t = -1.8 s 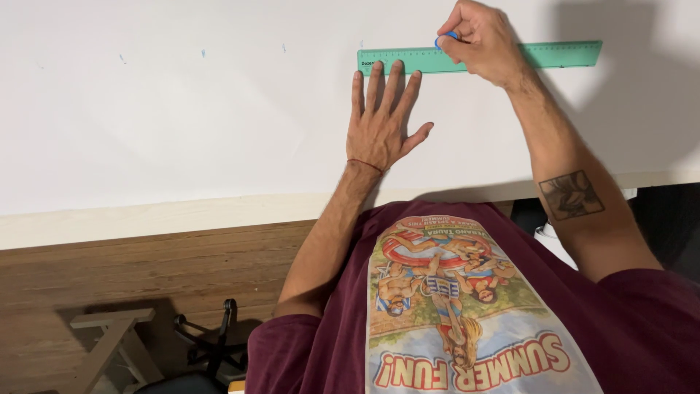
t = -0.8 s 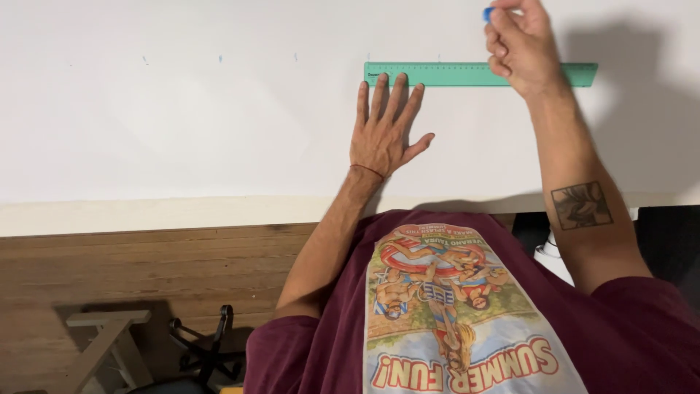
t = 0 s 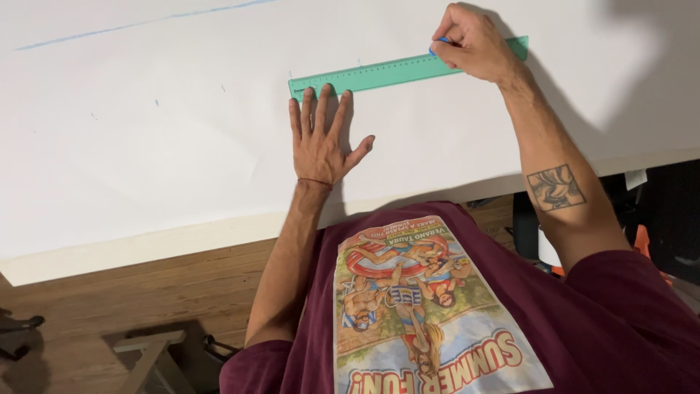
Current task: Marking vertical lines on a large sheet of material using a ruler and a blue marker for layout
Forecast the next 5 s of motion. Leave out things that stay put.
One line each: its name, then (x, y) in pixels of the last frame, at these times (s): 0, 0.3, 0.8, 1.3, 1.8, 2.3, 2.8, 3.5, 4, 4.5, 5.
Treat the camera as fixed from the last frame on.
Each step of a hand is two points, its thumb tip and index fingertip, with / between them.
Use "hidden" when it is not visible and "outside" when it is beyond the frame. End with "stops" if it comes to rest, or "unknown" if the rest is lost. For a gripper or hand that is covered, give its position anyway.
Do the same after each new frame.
green plastic ruler: (410, 70) (409, 69) (409, 69) (409, 69) (408, 75) (552, 53) (578, 40) (577, 39) (570, 41) stops
blue marking chalk: (440, 45) (437, 46) (440, 41) (442, 37) (510, 47) (649, 56) (678, 52) (637, 22) (526, 30) (520, 29) (519, 25)
left hand: (374, 137)/(348, 93) (375, 137)/(346, 93) (375, 137)/(348, 94) (374, 136)/(348, 92) (373, 140)/(348, 96) (501, 125)/(483, 79) (509, 117)/(495, 67) stops
right hand: (435, 46)/(441, 41) (434, 47)/(440, 44) (434, 39)/(440, 36) (431, 35)/(441, 34) (507, 46)/(512, 46) (654, 57)/(640, 45) (686, 54)/(674, 37) (641, 21)/(644, 17) (518, 31)/(525, 29) (516, 31)/(519, 30) (513, 25)/(520, 25)

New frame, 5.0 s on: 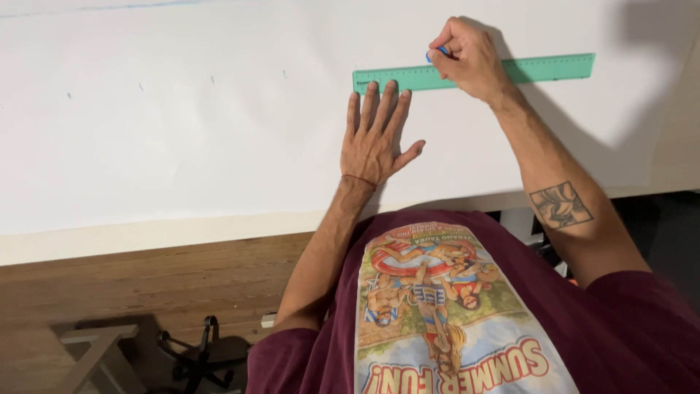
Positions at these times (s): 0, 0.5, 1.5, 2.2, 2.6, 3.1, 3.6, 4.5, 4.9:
green plastic ruler: (474, 73) (474, 75) (483, 72) (480, 74) (481, 72) (483, 70) (480, 80) (648, 64) (655, 62)
blue marking chalk: (436, 54) (436, 57) (511, 49) (507, 50) (508, 43) (516, 41) (573, 47) outside outside
left hand: (427, 142)/(407, 92) (427, 142)/(408, 92) (429, 142)/(410, 92) (428, 142)/(411, 92) (430, 143)/(411, 91) (432, 142)/(412, 87) (434, 147)/(417, 96) (566, 133)/(555, 81) (566, 134)/(567, 80)
right hand: (431, 53)/(437, 53) (429, 57)/(436, 57) (507, 51)/(514, 48) (501, 52)/(507, 48) (499, 45)/(507, 41) (502, 44)/(513, 41) (572, 43)/(574, 43) outside outside

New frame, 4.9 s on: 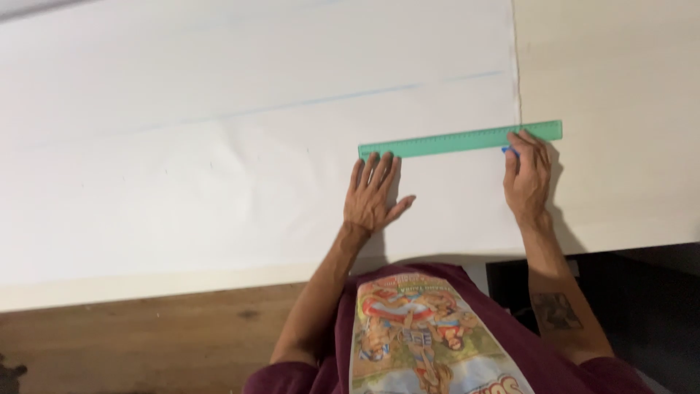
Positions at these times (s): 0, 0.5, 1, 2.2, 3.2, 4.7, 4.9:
blue marking chalk: (509, 150) (457, 121) (420, 132) (423, 133) (481, 120) stops
left hand: (414, 199)/(398, 158) (418, 199)/(401, 157) (418, 198)/(403, 157) (420, 199)/(403, 158) (435, 200)/(415, 151) (434, 202)/(421, 153) (435, 203)/(421, 154)
right hand: (507, 151)/(508, 139) (458, 122)/(456, 112) (418, 137)/(417, 132) (418, 136)/(418, 130) (478, 121)/(482, 117) (475, 122)/(479, 119) (475, 126)/(478, 123)

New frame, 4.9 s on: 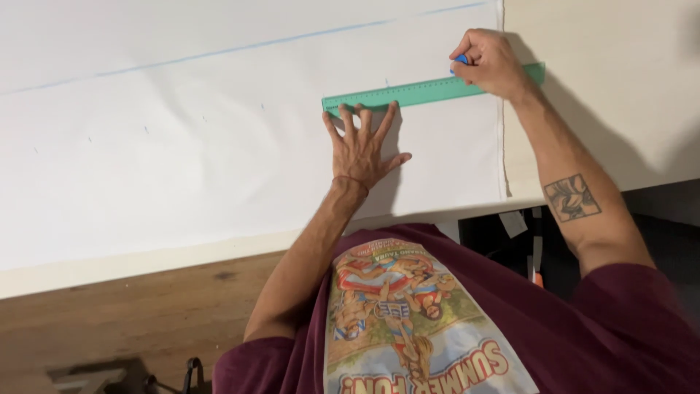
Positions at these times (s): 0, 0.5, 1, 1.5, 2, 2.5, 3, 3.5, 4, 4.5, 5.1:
green plastic ruler: (434, 90) (434, 90) (424, 105) (419, 125) (399, 137) (173, 231) outside outside outside outside outside
blue marking chalk: (459, 62) (461, 57) (520, 67) (535, 101) (519, 114) (284, 186) (92, 209) (19, 217) outside outside outside
left hand: (409, 157)/(393, 103) (408, 157)/(394, 102) (397, 166)/(384, 124) (353, 185)/(348, 158) (324, 191)/(307, 163) (108, 282)/(95, 268) outside outside outside outside outside
right hand: (453, 67)/(456, 64) (449, 61)/(457, 58) (520, 65)/(516, 67) (539, 99)/(541, 84) (522, 113)/(520, 107) (281, 184)/(284, 185) (85, 208)/(94, 208) (13, 217)/(21, 217) outside outside outside

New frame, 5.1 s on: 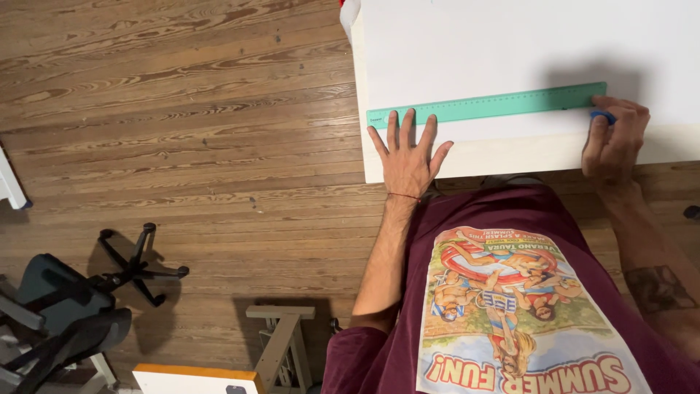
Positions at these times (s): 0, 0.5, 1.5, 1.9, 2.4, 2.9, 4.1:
blue marking chalk: (602, 116) (601, 118) (476, 82) (441, 91) (443, 91) (445, 91) (463, 67)
right hand: (604, 116)/(599, 108) (608, 118)/(601, 121) (471, 92)/(474, 78) (438, 95)/(439, 88) (443, 96)/(443, 90) (447, 96)/(444, 91) (457, 68)/(459, 62)

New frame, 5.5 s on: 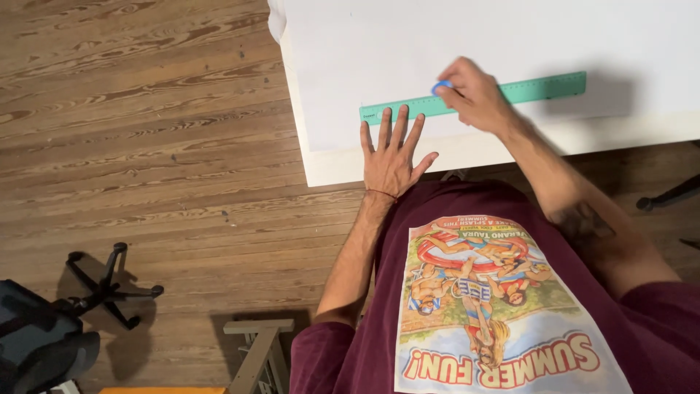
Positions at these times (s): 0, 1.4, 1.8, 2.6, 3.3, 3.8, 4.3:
green plastic ruler: (474, 98) (467, 99) (468, 98) (473, 99) (468, 112) (475, 109) (482, 107)
blue marking chalk: (442, 86) (431, 86) (430, 82) (455, 51) (580, 53) (615, 46) (643, 40)
left hand: (438, 154)/(422, 115) (437, 151)/(420, 114) (437, 151)/(421, 114) (439, 150)/(423, 114) (445, 149)/(428, 127) unknown
right hand: (438, 89)/(443, 83) (424, 87)/(431, 86) (421, 85)/(429, 85) (457, 43)/(459, 45) (580, 56)/(579, 59) unknown

